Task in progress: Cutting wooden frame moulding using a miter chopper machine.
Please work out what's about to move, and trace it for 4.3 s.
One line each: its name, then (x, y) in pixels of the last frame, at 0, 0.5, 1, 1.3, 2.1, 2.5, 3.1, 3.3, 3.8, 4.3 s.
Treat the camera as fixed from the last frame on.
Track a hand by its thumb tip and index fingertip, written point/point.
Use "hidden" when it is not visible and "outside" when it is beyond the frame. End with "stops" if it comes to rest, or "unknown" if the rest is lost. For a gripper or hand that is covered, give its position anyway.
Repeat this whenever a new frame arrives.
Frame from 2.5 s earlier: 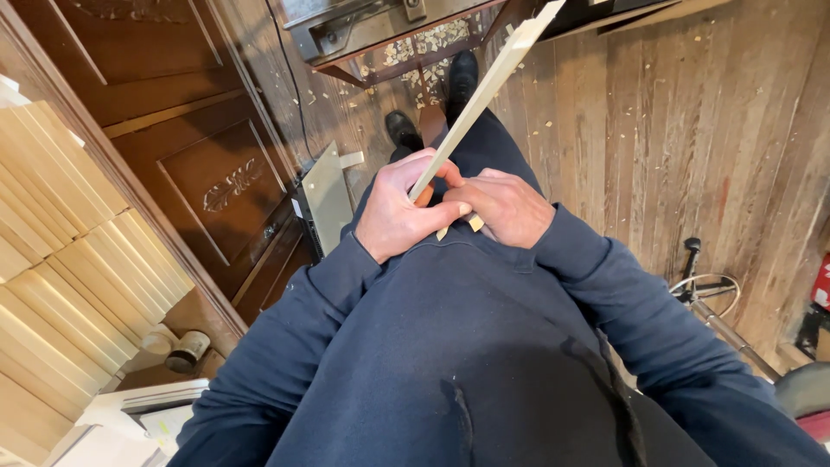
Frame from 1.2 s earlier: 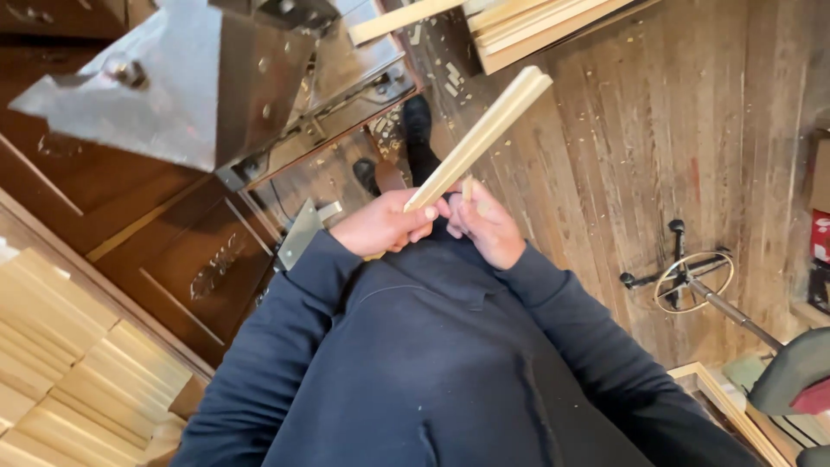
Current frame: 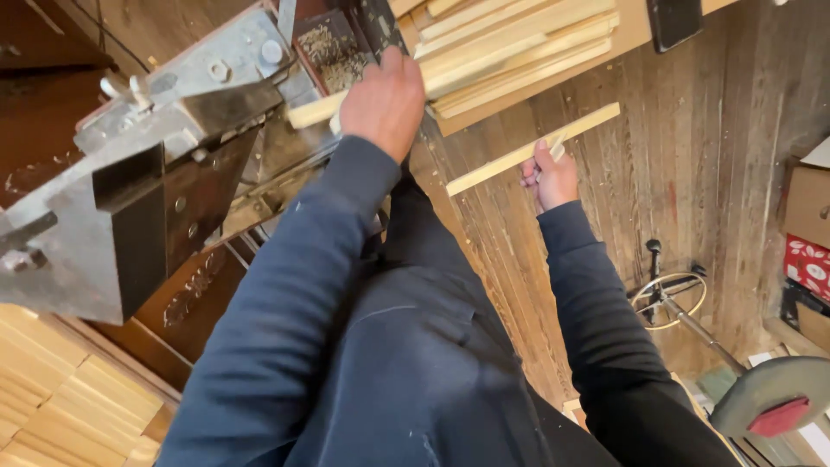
short pale wooden moulding strip: (533, 149) (527, 78) (498, 94) stops
short pale wooden moulding strip: (428, 80) (411, 213) (370, 277) (295, 321) (188, 368) (196, 275) (189, 247) (192, 240) (157, 263) (157, 263)
long pale wooden moulding strip: (454, 60) (478, 152) (455, 215) (365, 265) (440, 310) (450, 297) (446, 273) (443, 276) (434, 280) (369, 311)
small cream-colored pen: (558, 145) (574, 61) (601, 135) (623, 193) (472, 313) (474, 298) (470, 273) (469, 276) (467, 286) (417, 307)
left hand: (401, 88)/(396, 76) (375, 215)/(379, 179) (363, 255)/(360, 247) (305, 289)/(301, 284) (218, 347)/(204, 329) (216, 266)/(202, 248) (202, 247)/(185, 234) (204, 240)/(190, 226) (209, 261)/(183, 253) (260, 300)/(249, 271)
right hand: (542, 141)/(535, 156) (558, 52)/(542, 63) (552, 183)/(555, 208) (602, 182)/(596, 194) (465, 315)/(465, 315) (465, 298)/(470, 300) (459, 274)/(463, 273) (457, 277)/(461, 276) (453, 283)/(456, 280) (395, 302)/(395, 292)

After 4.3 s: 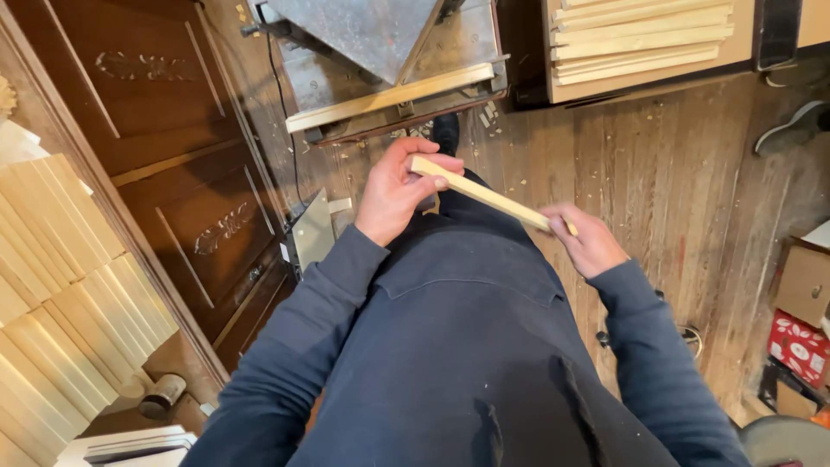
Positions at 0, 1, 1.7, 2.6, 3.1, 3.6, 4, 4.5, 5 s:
long pale wooden moulding strip: (532, 218) (479, 193) (510, 210) (554, 208) (556, 206) (593, 216) (624, 142) (656, 1) outside
small cream-colored pen: (571, 228) (474, 198) (478, 194) (496, 194) (497, 192) (495, 214) (563, 151) (588, 28) (571, 20)
left hand: (439, 178)/(438, 144) (447, 181)/(444, 162) (454, 188)/(455, 159) (449, 178)/(442, 151) (452, 177)/(445, 155) (452, 212)/(463, 189) (473, 142)/(470, 139) (546, 60)/(514, 38) (547, 59)/(497, 46)
right hand: (550, 219)/(543, 214) (478, 200)/(478, 181) (481, 190)/(475, 178) (497, 192)/(482, 170) (494, 192)/(481, 165) (494, 217)/(484, 190) (570, 150)/(544, 129) (587, 23)/(567, 17) (558, 20)/(551, 28)

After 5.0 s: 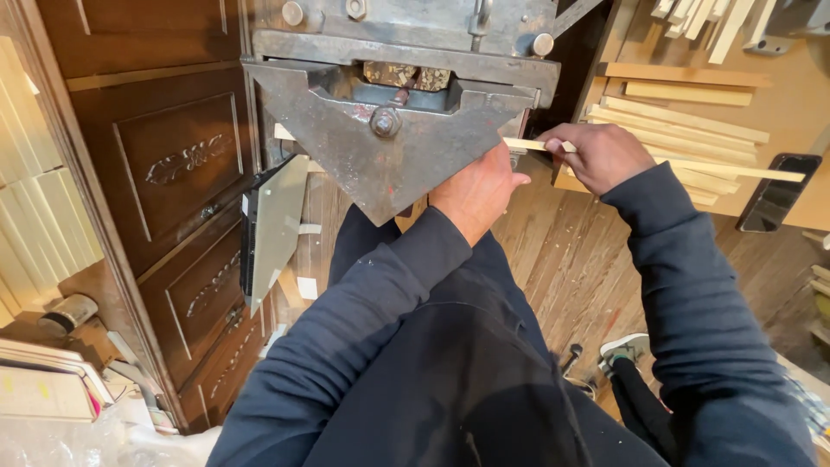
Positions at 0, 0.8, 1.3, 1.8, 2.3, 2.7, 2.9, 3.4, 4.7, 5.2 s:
long pale wooden moulding strip: (629, 157) (624, 158) (620, 158) (619, 159) (606, 147) (601, 154) (604, 153) (601, 154) (615, 157) (610, 156)
small cream-colored pen: (565, 147) (563, 145) (555, 142) (551, 140) (543, 131) (546, 137) stops
left hand: (528, 178)/(487, 145) (517, 175)/(494, 122) (489, 167)/(486, 145) (484, 170)/(480, 153) (481, 166)/(474, 148) (507, 167)/(513, 129) (486, 171)/(484, 141) (487, 163)/(478, 142) (495, 161)/(486, 133) (495, 157)/(488, 131)
right hand: (553, 143)/(546, 141) (549, 140)/(543, 139) (538, 143)/(542, 139) (532, 145)/(542, 147) (534, 140)/(537, 145) (539, 144)/(535, 139) (538, 145)/(539, 147) (525, 139)/(534, 139) stops

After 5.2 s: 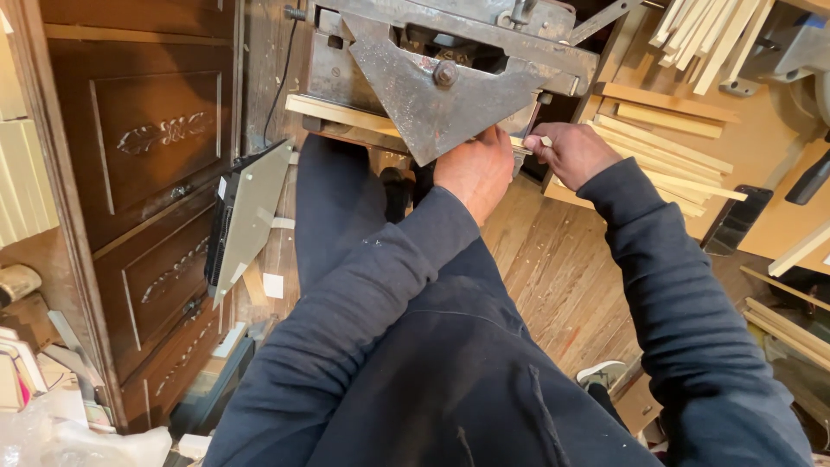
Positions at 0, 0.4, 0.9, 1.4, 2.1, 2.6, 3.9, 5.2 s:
short pale wooden moulding strip: (385, 126) (385, 126) (385, 126) (371, 142) (393, 214) (574, 255) (600, 269) (731, 212)
small cream-colored pen: (545, 141) (543, 139) hidden hidden hidden (587, 267) (546, 286) hidden
left hand: (494, 155)/(489, 130) (494, 152)/(488, 129) (510, 160)/(506, 129) (519, 203)/(500, 126) (534, 204)/(511, 129) (512, 171)/(497, 115) (511, 180)/(498, 121) (505, 190)/(489, 139)
right hand: (525, 140)/(532, 143) (530, 138)/(535, 141) (437, 200)/(437, 218) (435, 181)/(433, 191) (459, 186)/(452, 186) (592, 253)/(587, 245) (528, 275)/(533, 252) (746, 202)/(754, 188)

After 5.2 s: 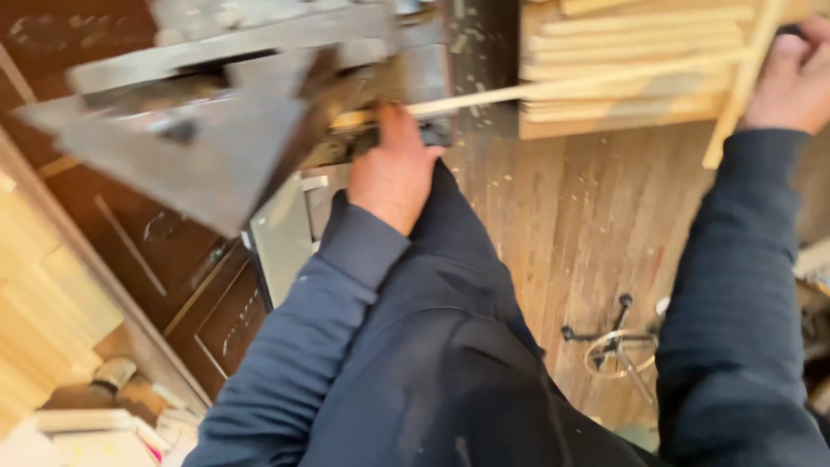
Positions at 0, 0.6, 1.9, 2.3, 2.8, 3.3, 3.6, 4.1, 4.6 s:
short pale wooden moulding strip: (744, 75) (563, 107) stops
long pale wooden moulding strip: (551, 88) (546, 102) (522, 105) (526, 106) stops
left hand: (439, 151)/(396, 104) (436, 153)/(396, 114) (404, 139)/(397, 113) (409, 134)/(400, 117) (408, 136)/(401, 120) (405, 133)/(399, 117) (398, 130)/(385, 108) (390, 131)/(377, 112) (391, 132)/(378, 107)
right hand: (785, 50)/(792, 26) (455, 106)/(473, 102) (444, 107)/(470, 110) (445, 105)/(474, 111) (448, 105)/(472, 108) stops

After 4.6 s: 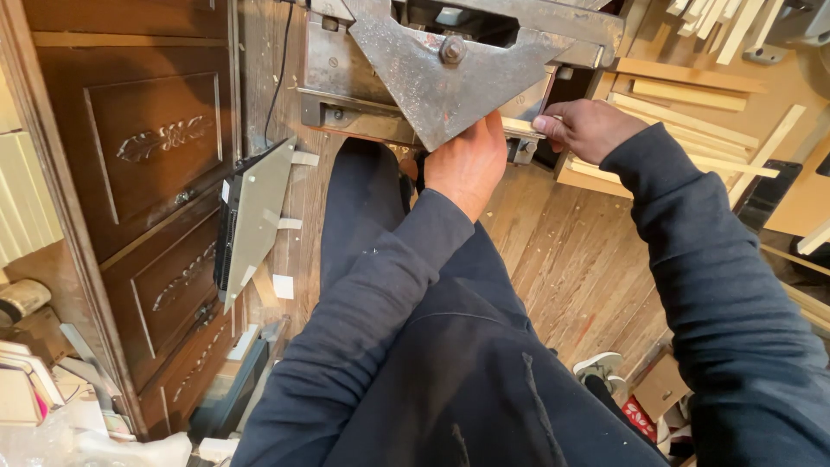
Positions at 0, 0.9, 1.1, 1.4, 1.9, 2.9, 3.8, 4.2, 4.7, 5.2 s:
right hand: (535, 123)/(546, 132) (538, 124)/(550, 139) (539, 124)/(547, 139) (537, 123)/(553, 139) (541, 123)/(550, 140) (546, 126)/(546, 141) stops

